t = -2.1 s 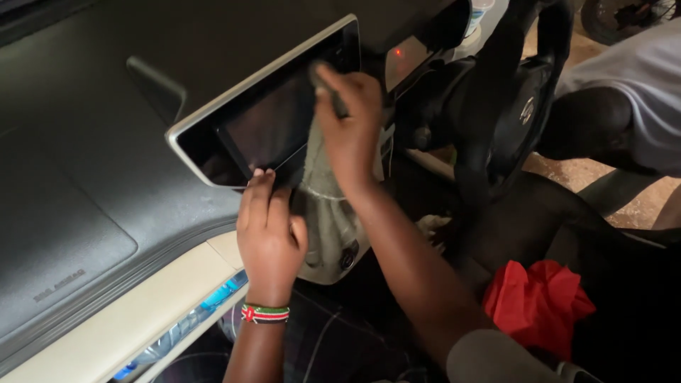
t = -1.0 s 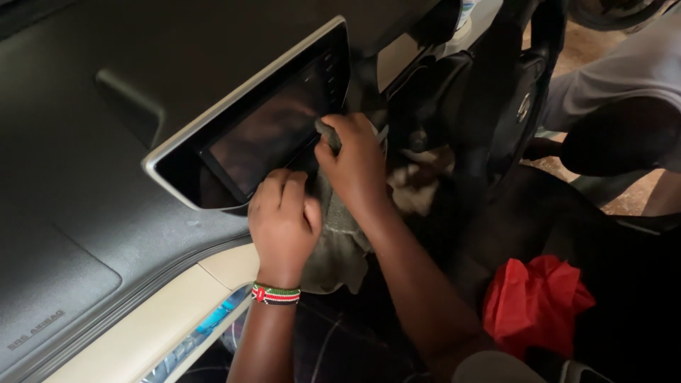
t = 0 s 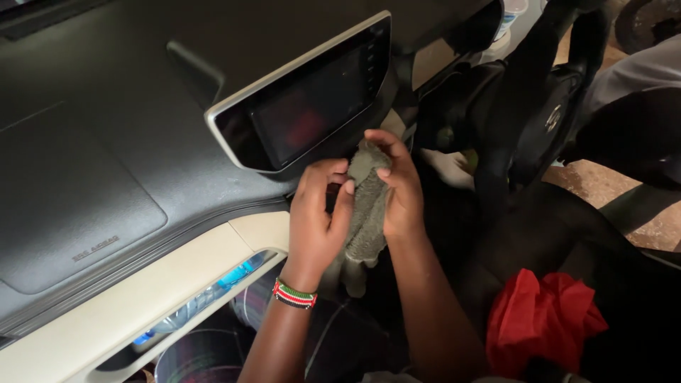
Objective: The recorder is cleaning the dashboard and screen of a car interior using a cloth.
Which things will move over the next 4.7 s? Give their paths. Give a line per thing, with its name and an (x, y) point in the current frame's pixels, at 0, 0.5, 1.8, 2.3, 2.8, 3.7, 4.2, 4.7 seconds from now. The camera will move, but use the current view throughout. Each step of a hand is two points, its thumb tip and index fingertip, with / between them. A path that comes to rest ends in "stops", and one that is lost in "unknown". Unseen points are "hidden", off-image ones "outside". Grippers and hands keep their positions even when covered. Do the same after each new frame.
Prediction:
grey-green cleaning cloth: (365, 207) (353, 240) (362, 211) (371, 209) (380, 174) (374, 158) (385, 151) (389, 150)
left hand: (345, 184)/(341, 164) (333, 178)/(331, 168) (352, 180)/(345, 155) (353, 196)/(353, 139) (377, 177)/(372, 124) (339, 102)/(333, 70) (340, 100)/(334, 74) (356, 87)/(351, 50)
right hand: (383, 172)/(372, 133) (369, 194)/(355, 160) (362, 166)/(355, 156) (358, 175)/(357, 141) (385, 147)/(384, 134) (352, 66)/(350, 46) (374, 54)/(369, 41) (372, 48)/(366, 35)

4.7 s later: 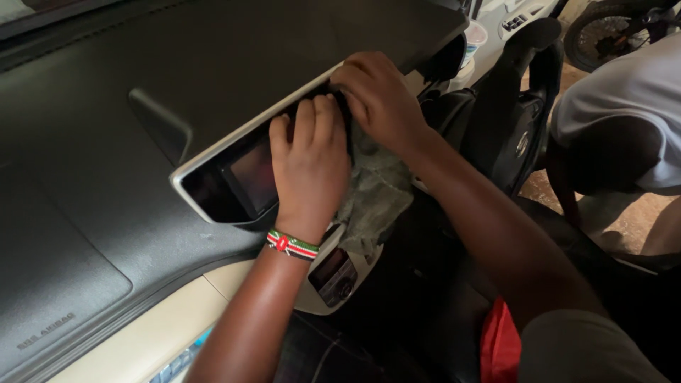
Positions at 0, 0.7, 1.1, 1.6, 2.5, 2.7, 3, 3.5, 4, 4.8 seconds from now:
grey-green cleaning cloth: (375, 191) (375, 183) (371, 183) (372, 216) (402, 212) (395, 218) (384, 232) (296, 298) (232, 282) (247, 320)
left hand: (334, 133)/(325, 96) (335, 136)/(327, 101) (338, 137)/(331, 96) (352, 165)/(349, 130) (350, 200)/(353, 176) (345, 211)/(346, 189) (314, 243)/(303, 212) (222, 292)/(202, 268) (244, 289)/(200, 262) (219, 257)/(223, 228)
right hand: (346, 91)/(339, 79) (359, 72)/(358, 66) (359, 77)/(363, 67) (366, 109)/(365, 104) (354, 150)/(352, 151) (344, 161)/(344, 159) (321, 190)/(320, 188) (273, 233)/(275, 229) (245, 235)/(237, 222) (258, 234)/(246, 217)

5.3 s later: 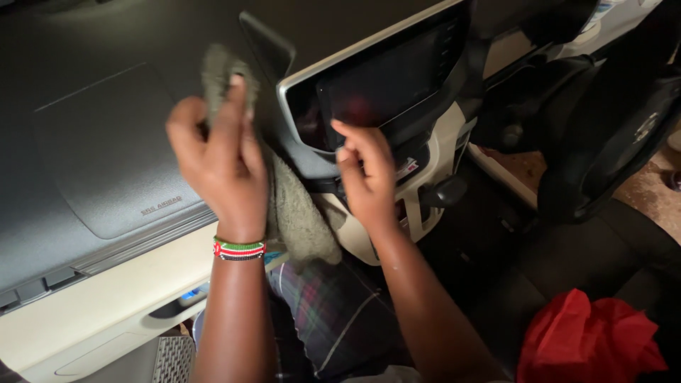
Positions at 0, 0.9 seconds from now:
grey-green cleaning cloth: (282, 191) (290, 164)
left hand: (243, 118)/(242, 90) (237, 81)/(234, 71)
right hand: (339, 152)/(337, 125) (324, 224)/(322, 176)

